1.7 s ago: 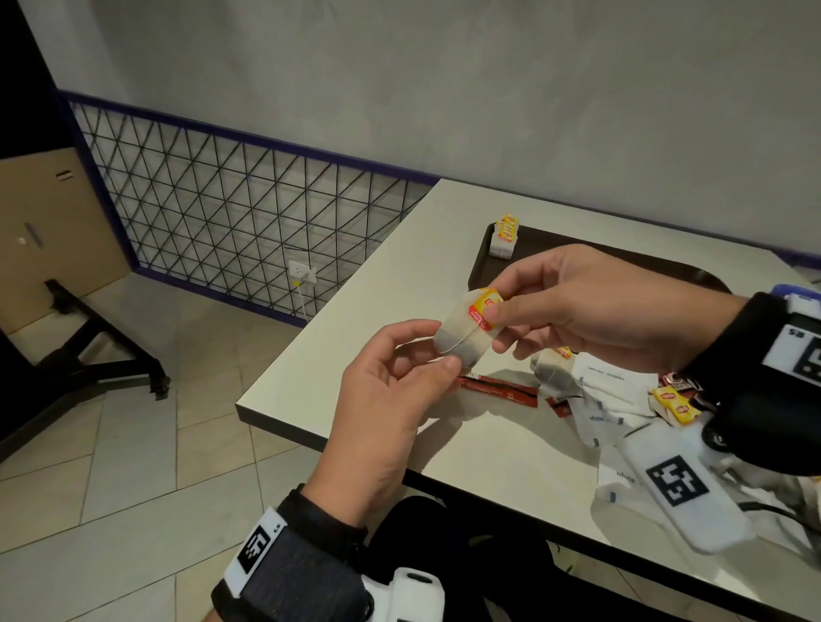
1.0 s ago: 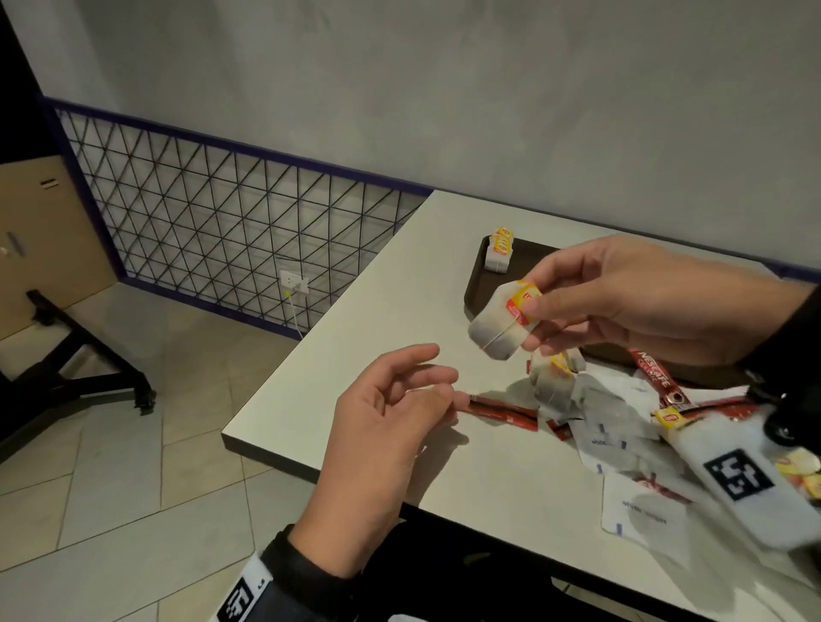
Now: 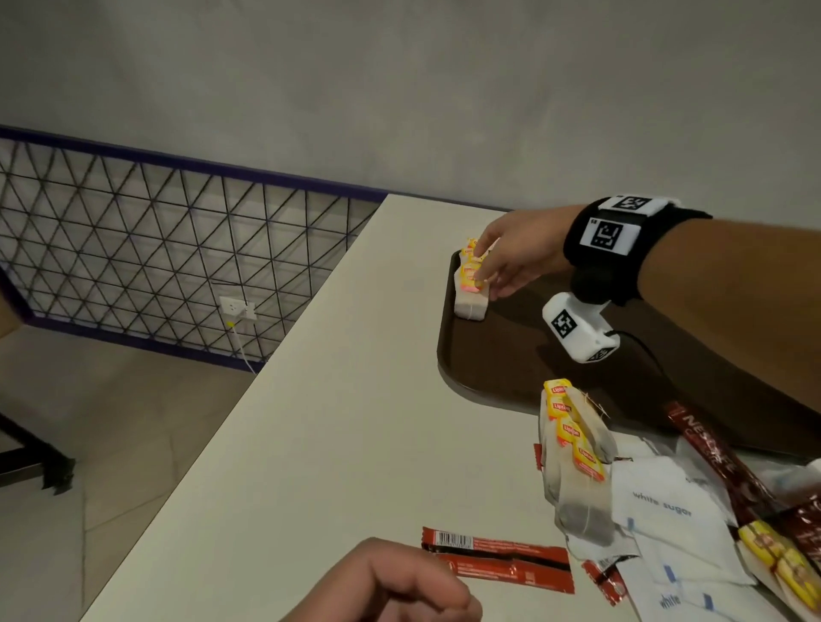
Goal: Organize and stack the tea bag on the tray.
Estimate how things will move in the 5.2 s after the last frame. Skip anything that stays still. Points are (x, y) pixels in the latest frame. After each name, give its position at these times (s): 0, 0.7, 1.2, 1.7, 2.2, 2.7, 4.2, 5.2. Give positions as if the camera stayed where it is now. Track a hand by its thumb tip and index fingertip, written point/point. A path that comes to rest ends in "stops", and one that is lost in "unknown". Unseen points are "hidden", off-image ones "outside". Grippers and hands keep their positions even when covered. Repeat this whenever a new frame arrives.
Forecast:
tea bag with yellow tag: (589, 418) (589, 418) (591, 427) (660, 417) outside outside outside outside
left hand: outside outside (436, 585)/(468, 621) (436, 590)/outside outside/(658, 604) outside outside (634, 604)/(658, 583)
right hand: (480, 282)/(478, 271) (536, 315)/(519, 305) (591, 422)/(546, 396) (642, 379)/(621, 366) (804, 526)/(774, 468) outside outside outside

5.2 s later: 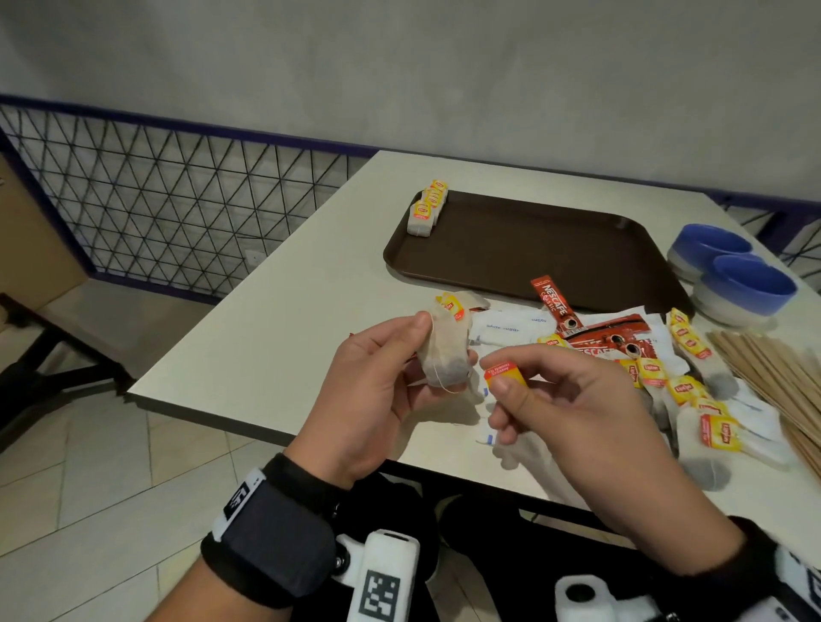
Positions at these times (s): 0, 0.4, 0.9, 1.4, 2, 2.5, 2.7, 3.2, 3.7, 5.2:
tea bag with yellow tag: (446, 353) (449, 366) (458, 380) (462, 382) (459, 382) (467, 392) (477, 404) (477, 417) (505, 353) (494, 394)
left hand: (422, 319)/(453, 329) (434, 328)/(467, 349) (444, 342)/(475, 360) (445, 345)/(477, 363) (443, 343)/(475, 362) (455, 354)/(487, 372) (465, 365)/(492, 383) (473, 370)/(498, 398) (484, 396)/(489, 361) (477, 381)/(488, 363)
right hand: (495, 383)/(480, 367) (495, 374)/(492, 360) (491, 366)/(484, 358) (502, 362)/(498, 365) (508, 363)/(501, 369) (496, 352)/(493, 363) (495, 357)/(496, 371) (481, 392)/(495, 391) (530, 339)/(525, 320) (524, 381)/(509, 346)

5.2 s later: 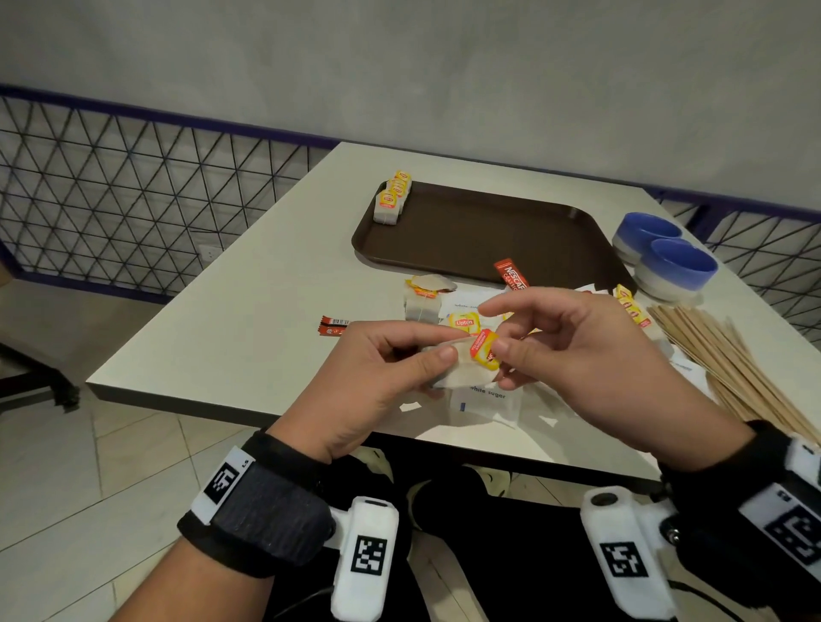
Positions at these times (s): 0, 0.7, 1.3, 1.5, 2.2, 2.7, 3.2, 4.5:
tea bag with yellow tag: (467, 362) (456, 362) (461, 359) (463, 357) (456, 355) (460, 360) (461, 351) (441, 366)
left hand: (451, 350)/(460, 334) (446, 344)/(457, 329) (462, 364)/(445, 351) (458, 364)/(455, 348) (455, 360)/(454, 358) (458, 365)/(456, 364) (452, 357)/(432, 348) (423, 329)/(449, 318)
right hand: (494, 348)/(479, 316) (476, 351)/(476, 310) (479, 342)/(480, 335) (482, 341)/(476, 335) (477, 340)/(470, 331) (475, 348)/(464, 339) (471, 340)/(461, 267) (433, 338)/(421, 314)

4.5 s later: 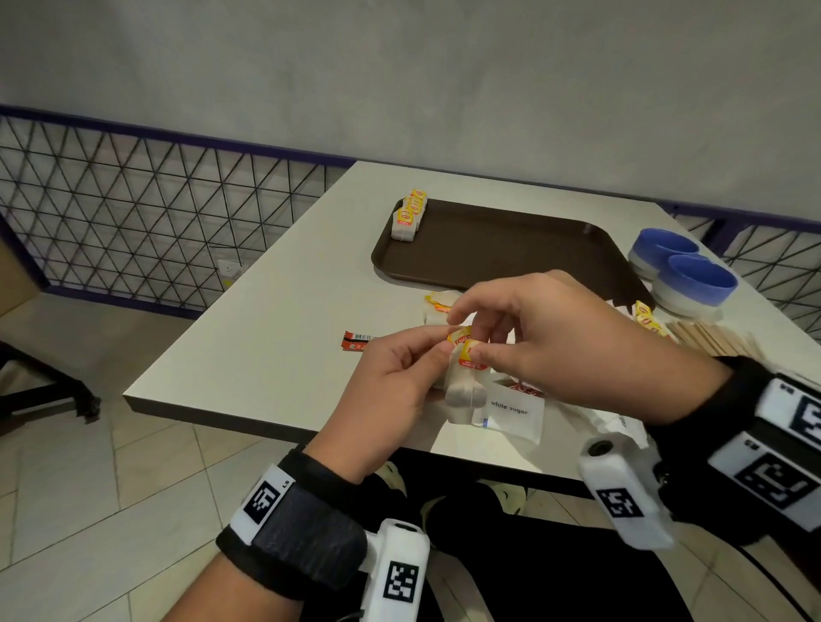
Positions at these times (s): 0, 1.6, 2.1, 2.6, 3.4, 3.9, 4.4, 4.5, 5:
tea bag with yellow tag: (467, 382) (401, 235) stops
tea bag with yellow tag: (443, 300) (443, 300) (443, 300) (443, 300) (439, 304) (442, 301) (457, 273) (445, 306) (459, 362)
left hand: (446, 345)/(471, 334) (335, 321)/(341, 298) unknown
right hand: (457, 354)/(445, 331) (407, 233)/(405, 225) (404, 237)/(413, 222) (396, 247)/(405, 239) (427, 312)/(450, 307) (447, 290)/(443, 296) (470, 248)/(468, 259) (469, 276)/(465, 285) (461, 358)/(462, 366)

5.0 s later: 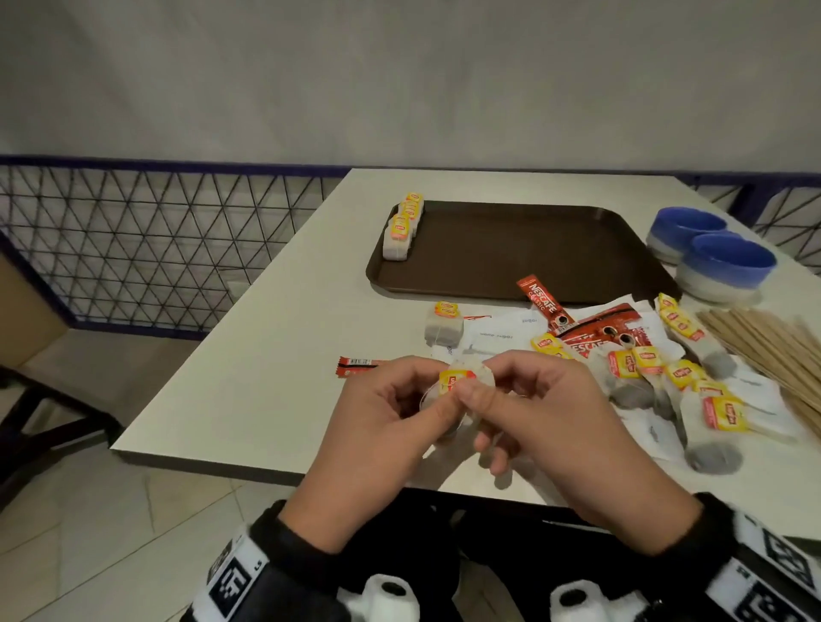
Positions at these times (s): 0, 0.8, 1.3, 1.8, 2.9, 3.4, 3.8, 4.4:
tea bag with yellow tag: (458, 389) (484, 403) (459, 427) (453, 413) (446, 415) (417, 378) (409, 378) (418, 410)
left hand: (464, 393)/(468, 383) (467, 398)/(463, 405) (478, 404)/(469, 414) (443, 367)/(454, 383) (440, 367)/(450, 383) (399, 340)/(419, 355) (387, 337)/(410, 351) (423, 364)/(437, 392)
right hand: (459, 386)/(462, 394) (485, 398)/(479, 376) (463, 430)/(469, 388) (448, 431)/(468, 405) (473, 409)/(464, 382) (490, 471)/(469, 393) (495, 465)/(470, 421) (474, 414)/(462, 382)

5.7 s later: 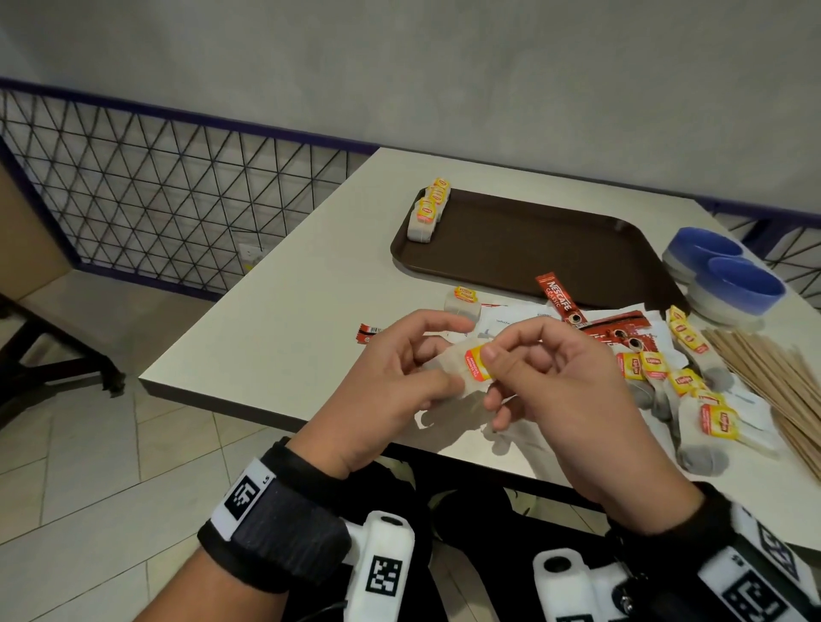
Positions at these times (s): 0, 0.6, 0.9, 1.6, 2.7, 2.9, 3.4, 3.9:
tea bag with yellow tag: (462, 368) (485, 371) (485, 370) (486, 362) (470, 366) (467, 361) (445, 340) (432, 330)
left hand: (457, 385)/(475, 335) (466, 376)/(469, 330) (483, 383)/(477, 362) (475, 383)/(480, 381) (474, 376)/(462, 342) (472, 361)/(459, 327) (445, 332)/(420, 310) (431, 326)/(420, 328)
right hand: (486, 353)/(491, 351) (513, 359)/(503, 353) (508, 356)/(509, 361) (493, 350)/(508, 354) (483, 359)/(499, 352) (471, 328)/(482, 337) (453, 293)/(480, 299) (460, 295)/(467, 292)

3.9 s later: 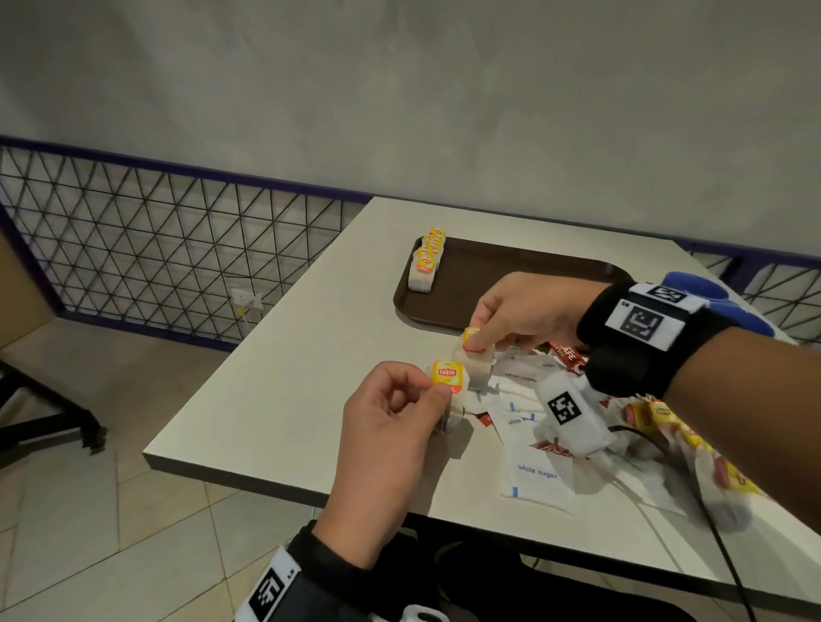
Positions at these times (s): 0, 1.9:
tea bag with yellow tag: (475, 355) (477, 387)

